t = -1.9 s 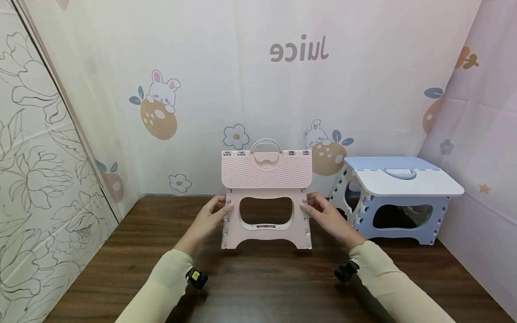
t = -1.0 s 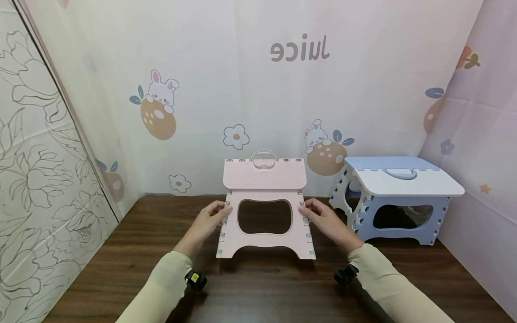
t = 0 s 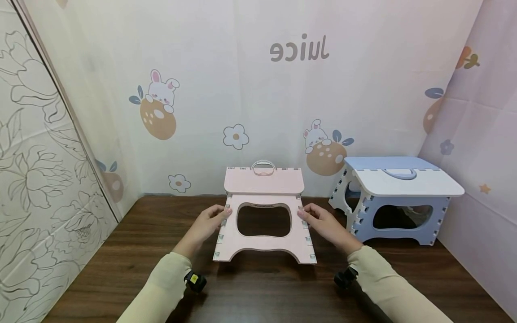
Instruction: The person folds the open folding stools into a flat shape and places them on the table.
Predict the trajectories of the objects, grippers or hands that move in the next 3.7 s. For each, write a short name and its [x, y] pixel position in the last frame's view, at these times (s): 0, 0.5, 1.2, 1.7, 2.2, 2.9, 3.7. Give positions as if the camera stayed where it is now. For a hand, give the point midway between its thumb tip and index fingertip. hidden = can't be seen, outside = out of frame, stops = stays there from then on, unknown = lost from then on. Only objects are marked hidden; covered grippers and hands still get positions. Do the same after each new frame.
pink folding stool: [264, 202] [264, 205] [263, 208] [260, 209] [254, 210] [240, 213] [224, 215]
left hand: [238, 213] [237, 215] [236, 219] [235, 219] [229, 224] [215, 230] [195, 231]
right hand: [307, 215] [307, 218] [305, 221] [302, 224] [295, 226] [282, 231] [265, 233]

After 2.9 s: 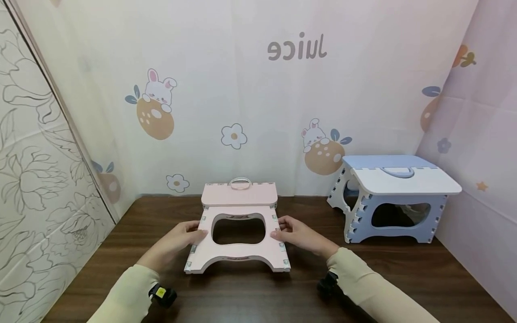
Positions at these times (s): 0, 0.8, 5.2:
pink folding stool: [239, 213] [223, 216] [159, 228]
left hand: [214, 230] [194, 232] [126, 238]
right hand: [281, 231] [264, 233] [199, 244]

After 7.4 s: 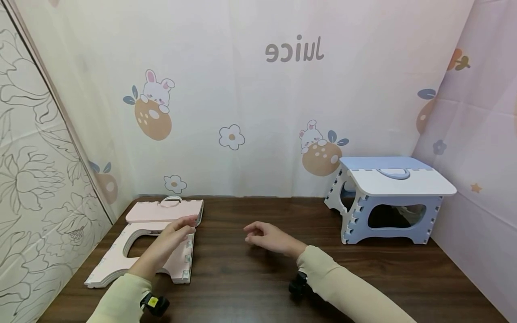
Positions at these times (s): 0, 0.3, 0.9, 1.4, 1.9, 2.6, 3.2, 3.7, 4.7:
left hand: [202, 223] [209, 225] [222, 225] [236, 225] [259, 223] [287, 224] [307, 220] [323, 215] [351, 201]
right hand: [253, 235] [265, 231] [279, 232] [295, 229] [310, 227] [333, 222] [365, 219] [394, 217] [441, 212]

